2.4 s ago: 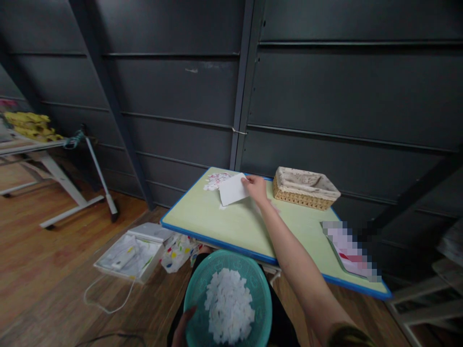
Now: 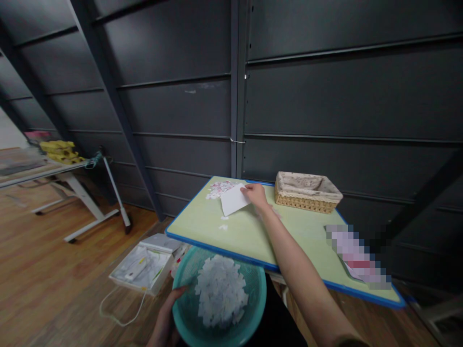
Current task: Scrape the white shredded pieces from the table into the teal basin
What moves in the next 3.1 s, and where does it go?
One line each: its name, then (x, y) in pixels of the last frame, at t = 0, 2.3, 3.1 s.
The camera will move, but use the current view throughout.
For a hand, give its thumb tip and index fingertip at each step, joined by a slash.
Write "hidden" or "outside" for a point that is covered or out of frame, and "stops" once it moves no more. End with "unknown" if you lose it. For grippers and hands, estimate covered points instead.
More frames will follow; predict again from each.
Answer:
white rectangular scraper card: (234, 200) (225, 218) (222, 222)
small clump of white shredded pieces: (224, 227) (223, 246) (218, 247)
right hand: (242, 191)/(240, 191) (230, 206)/(230, 207) (229, 207)/(227, 208)

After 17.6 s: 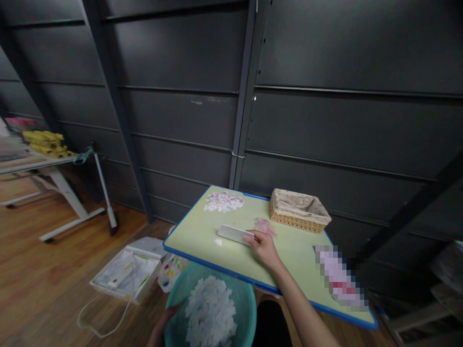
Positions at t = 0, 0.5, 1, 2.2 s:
teal plastic basin: (211, 309) (207, 320) (208, 315) (206, 310)
left hand: (182, 308)/(184, 297) (181, 308)/(184, 303) (180, 303)/(181, 306) (180, 300)/(181, 302)
right hand: (246, 238)/(242, 240) (241, 244)/(237, 244) (241, 244)/(247, 253) (243, 237)/(239, 240)

